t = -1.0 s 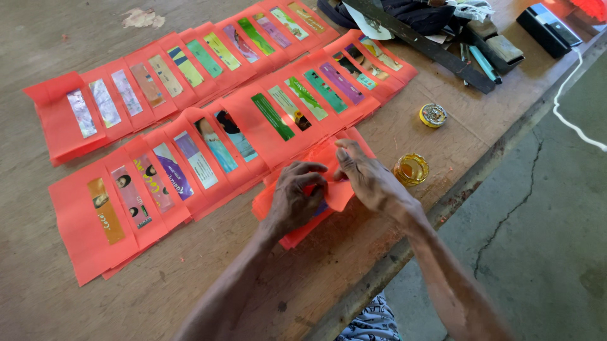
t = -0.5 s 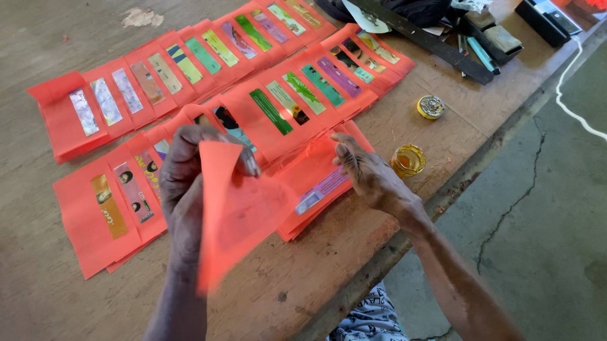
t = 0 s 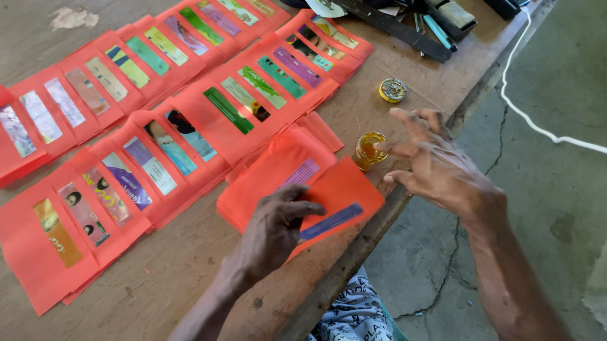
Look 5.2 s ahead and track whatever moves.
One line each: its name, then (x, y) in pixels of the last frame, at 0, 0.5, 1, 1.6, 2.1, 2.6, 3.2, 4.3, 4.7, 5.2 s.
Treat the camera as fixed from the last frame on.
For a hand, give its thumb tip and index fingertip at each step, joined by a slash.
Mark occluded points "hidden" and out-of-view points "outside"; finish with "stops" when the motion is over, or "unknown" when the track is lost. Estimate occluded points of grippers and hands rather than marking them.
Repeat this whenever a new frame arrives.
red sheet with blue strip: (328, 208) (355, 253) (336, 235) (334, 228) (334, 228) (335, 228) (334, 229) (335, 229) (335, 229) (302, 138)
left hand: (302, 217)/(321, 207) (346, 257)/(358, 234) (332, 238)/(343, 213) (327, 232)/(342, 202) (326, 229)/(342, 202) (332, 222)/(340, 203) (333, 220)/(340, 203) (331, 221)/(338, 203) (325, 229)/(342, 206) (283, 179)/(285, 126)
right hand: (388, 185)/(380, 150) (382, 179)/(374, 148) (391, 183)/(386, 160) (373, 265)/(372, 204) (358, 289)/(350, 228) (352, 313)/(327, 257) (375, 270)/(368, 206) (362, 290)/(325, 253) (353, 304)/(322, 264) (331, 213)/(370, 120)

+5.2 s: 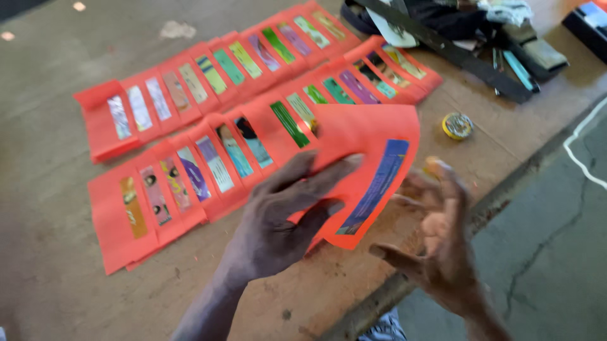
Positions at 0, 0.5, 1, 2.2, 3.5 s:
red sheet with blue strip: (360, 175) (235, 51) (255, 131) stops
left hand: (335, 209)/(347, 162) (241, 74)/(192, 13) (254, 134)/(234, 107) (274, 151)/(270, 135) (304, 176)/(308, 172)
right hand: (375, 251)/(432, 167) (305, 125)/(322, 70) (291, 151)/(301, 113) (330, 155)/(319, 124) (363, 194)/(362, 162)

